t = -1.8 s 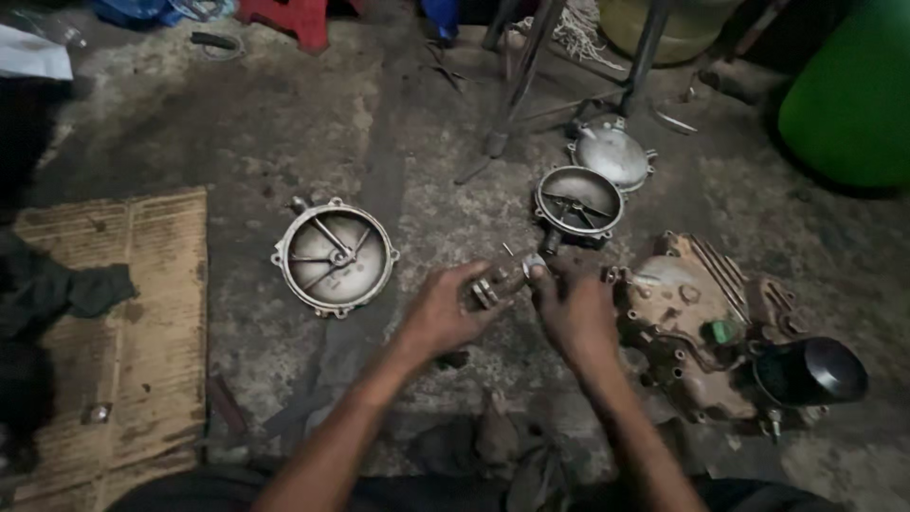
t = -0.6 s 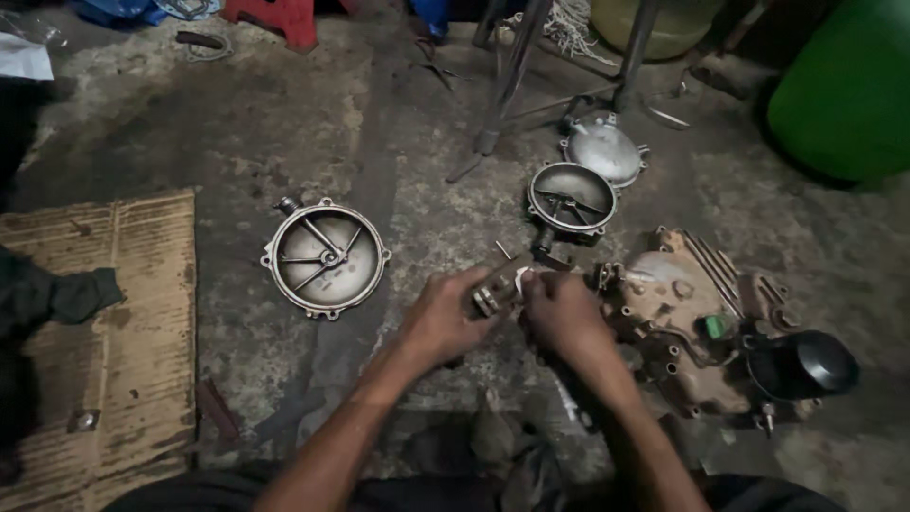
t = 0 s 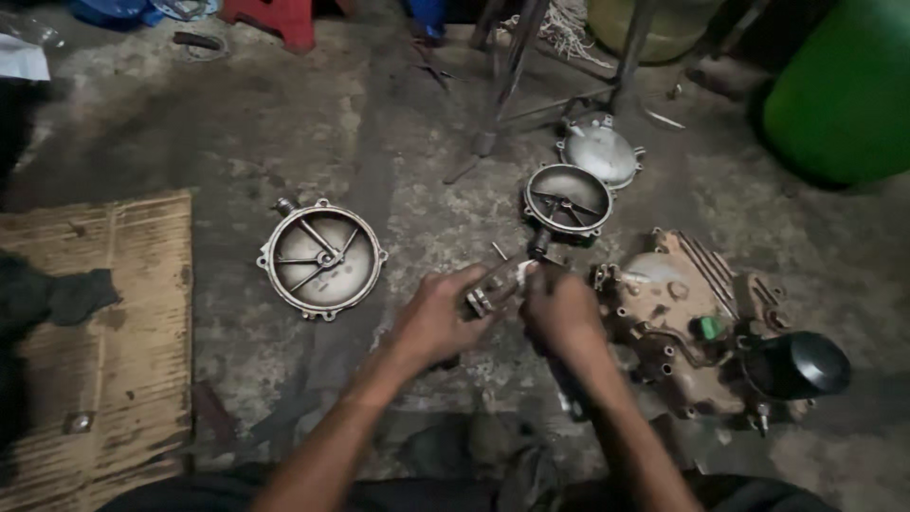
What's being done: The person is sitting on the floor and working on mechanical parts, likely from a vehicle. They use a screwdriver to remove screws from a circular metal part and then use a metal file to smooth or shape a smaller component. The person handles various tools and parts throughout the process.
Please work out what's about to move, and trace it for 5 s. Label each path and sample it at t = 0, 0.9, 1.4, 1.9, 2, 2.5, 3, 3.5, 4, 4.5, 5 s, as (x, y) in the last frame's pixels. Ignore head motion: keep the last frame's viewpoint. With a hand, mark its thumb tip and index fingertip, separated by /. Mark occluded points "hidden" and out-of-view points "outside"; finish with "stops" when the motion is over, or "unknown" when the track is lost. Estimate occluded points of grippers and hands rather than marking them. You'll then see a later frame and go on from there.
flat metal file: (547, 338) (535, 292) (537, 289) (538, 290) (524, 300) (521, 306) (525, 307) (530, 298) (545, 295) (542, 294) (543, 356)
left hand: (498, 311)/(499, 279) (491, 299)/(478, 270) (489, 302)/(483, 267) (494, 301)/(488, 269) (493, 301)/(484, 272) (487, 298)/(478, 277) (488, 299)/(477, 263) (487, 303)/(480, 273) (489, 313)/(499, 273) (490, 313)/(499, 267) (499, 318)/(499, 284)
right hand: (534, 270)/(530, 293) (528, 266)/(527, 267) (526, 266)/(533, 263) (528, 267)/(536, 262) (519, 270)/(527, 269) (520, 270)/(525, 280) (524, 273)/(523, 280) (526, 271)/(531, 267) (533, 271)/(540, 281) (533, 271)/(538, 275) (529, 289)/(524, 316)

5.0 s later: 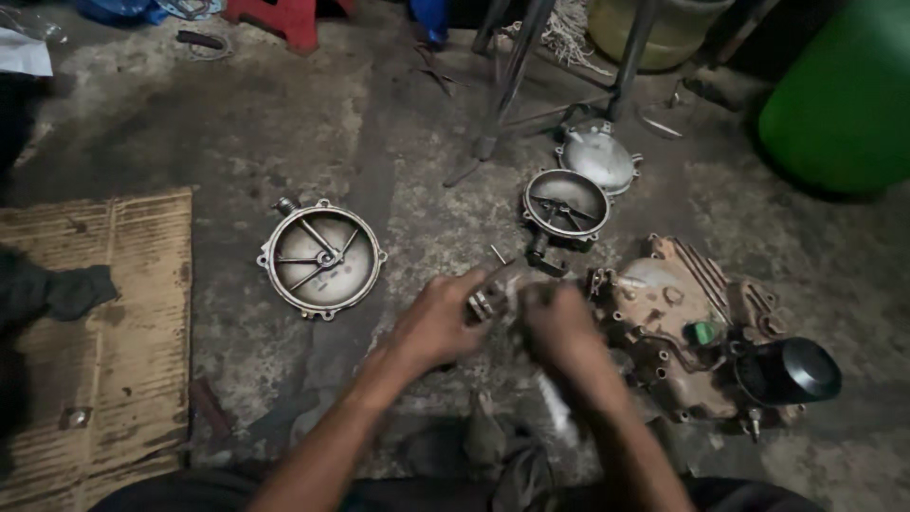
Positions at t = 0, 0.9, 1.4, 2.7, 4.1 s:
flat metal file: (539, 358) (543, 295) (523, 305) (538, 296) (563, 285)
left hand: (496, 320)/(497, 286) (486, 301)/(479, 276) (486, 299)/(481, 276) (490, 313)/(490, 278) (493, 316)/(499, 269)
right hand: (526, 291)/(520, 318) (529, 264)/(530, 274) (513, 276)/(520, 271) (527, 282)/(534, 269) (548, 274)/(554, 251)

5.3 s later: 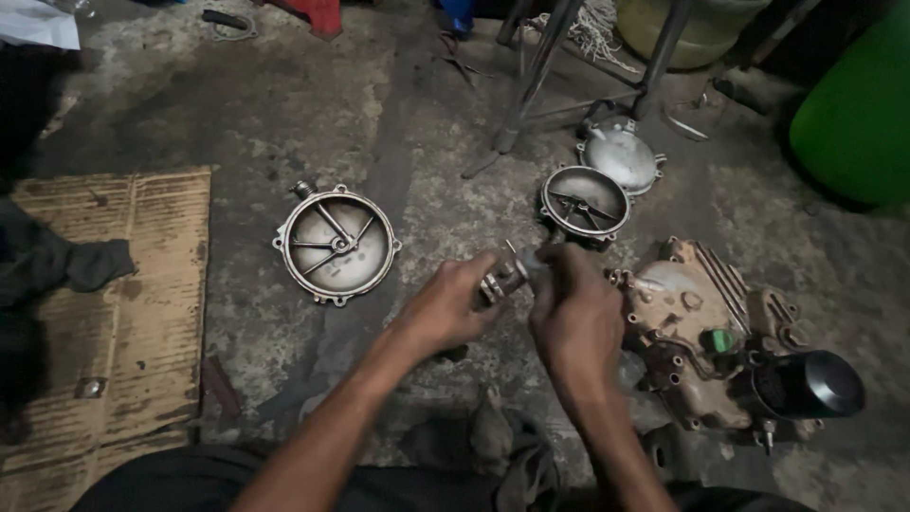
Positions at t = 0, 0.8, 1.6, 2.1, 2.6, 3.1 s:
brown round metal cover: (495, 283) (474, 269) (469, 274) (471, 274) (471, 268) (467, 263)
flat metal file: (553, 286) (601, 276) (611, 307) (613, 294) (588, 283) (570, 278)
left hand: (505, 305)/(508, 266) (483, 316)/(502, 268) (463, 318)/(501, 276) (468, 312)/(501, 283) (464, 314)/(494, 275) (497, 300)/(495, 267)
right hand: (543, 273)/(547, 256) (582, 269)/(587, 244) (571, 283)/(553, 253) (563, 296)/(535, 264) (566, 276)/(569, 263) (549, 266)/(557, 250)

